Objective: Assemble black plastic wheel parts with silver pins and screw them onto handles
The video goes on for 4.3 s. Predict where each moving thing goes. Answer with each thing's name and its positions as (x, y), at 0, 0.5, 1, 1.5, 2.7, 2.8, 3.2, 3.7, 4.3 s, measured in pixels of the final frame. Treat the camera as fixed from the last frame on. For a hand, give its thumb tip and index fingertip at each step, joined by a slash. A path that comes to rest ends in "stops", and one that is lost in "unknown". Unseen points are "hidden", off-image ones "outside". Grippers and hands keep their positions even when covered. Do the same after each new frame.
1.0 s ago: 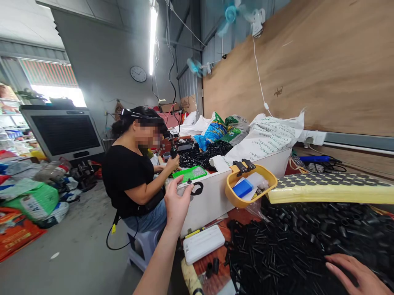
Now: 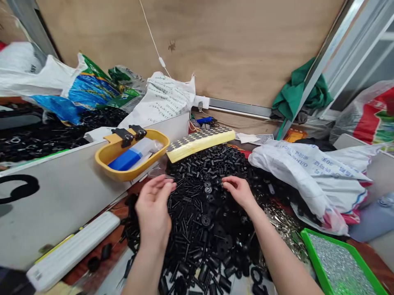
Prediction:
round black plastic wheel part: hidden hidden (214, 197) (218, 203) (228, 215) (228, 216) (227, 218) (228, 209) (223, 214)
flat silver metal pin: hidden hidden hidden hidden (257, 203) (253, 206) (238, 208) (232, 208) (229, 217)
left hand: (174, 184)/(166, 180) (200, 197)/(196, 193) (217, 201)/(214, 187) (218, 202)/(220, 194) (227, 210)/(234, 207) (227, 210)/(234, 207) (235, 223)/(231, 211) (228, 212)/(229, 201) (222, 202)/(232, 207)
right hand: (224, 183)/(220, 182) (210, 192)/(205, 188) (215, 195)/(217, 200) (258, 203)/(257, 205) (255, 208)/(258, 213) (250, 209)/(254, 216) (241, 213)/(241, 217) (238, 213)/(234, 216) (235, 220)/(234, 225)

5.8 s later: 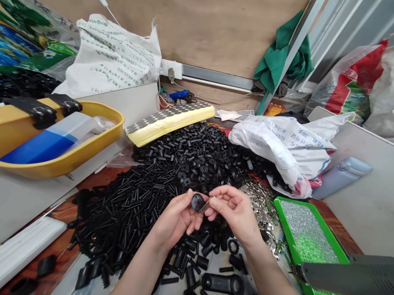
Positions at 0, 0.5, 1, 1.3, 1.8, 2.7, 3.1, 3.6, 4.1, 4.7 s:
left hand: (196, 189)/(209, 199) (194, 189)/(207, 194) (195, 190)/(204, 191) (196, 191)/(206, 190) (197, 193)/(207, 192) (200, 194)/(208, 193) (199, 194)/(208, 193) (196, 193)/(206, 191) (195, 195)/(205, 193) (201, 200)/(206, 192)
right hand: (209, 199)/(210, 196) (211, 199)/(211, 202) (207, 203)/(209, 210) (204, 205)/(206, 212) (203, 204)/(204, 211) (201, 203)/(202, 212) (201, 204)/(202, 213) (200, 207)/(200, 215) (200, 210)/(200, 218) (203, 202)/(205, 209)

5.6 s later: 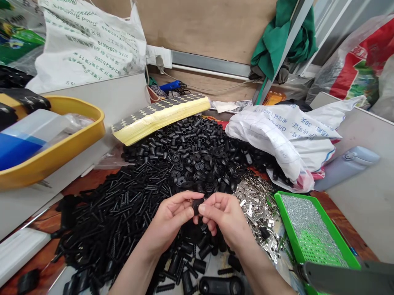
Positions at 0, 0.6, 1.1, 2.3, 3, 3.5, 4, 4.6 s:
flat silver metal pin: hidden (189, 208) (193, 206) (195, 204) (196, 205) (199, 202) (197, 199) (195, 207)
left hand: (197, 209)/(202, 197) (199, 212)/(202, 200) (189, 203)/(199, 197) (192, 202)/(198, 195) (193, 202)/(198, 195) (191, 199)/(199, 193) (193, 200)/(193, 201) (196, 204)/(192, 213)
right hand: (197, 207)/(202, 212) (199, 207)/(205, 215) (199, 206)/(194, 203) (200, 202)/(195, 205) (199, 203)/(195, 207) (205, 200)/(199, 203) (205, 198)/(200, 198) (199, 206)/(194, 209)

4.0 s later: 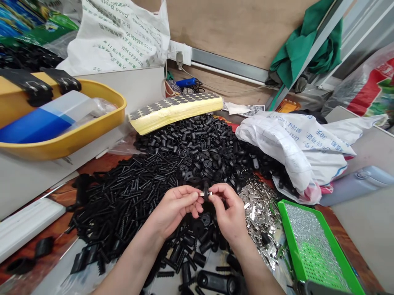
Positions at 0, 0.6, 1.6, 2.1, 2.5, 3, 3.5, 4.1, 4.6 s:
round black plastic wheel part: (206, 194) (201, 202) (214, 214) (214, 211) (212, 211) (214, 210) (213, 213) (213, 214) (215, 211)
flat silver metal pin: (206, 194) (203, 202) (218, 215) (218, 211) (216, 209) (218, 209) (216, 213) (216, 214) (219, 212)
left hand: (203, 194)/(202, 195) (205, 199)/(199, 207) (214, 220)/(220, 208) (213, 217)/(219, 205) (209, 215)/(218, 204) (214, 215)/(220, 203) (216, 220)/(220, 206) (216, 224)/(218, 208) (215, 217)/(220, 204)
right hand: (213, 195)/(209, 194) (207, 201)/(202, 203) (220, 214)/(215, 219) (221, 213)/(217, 218) (219, 212)/(216, 216) (218, 213)/(216, 213) (221, 217)/(214, 219) (220, 217)/(216, 224) (224, 214)/(219, 218)

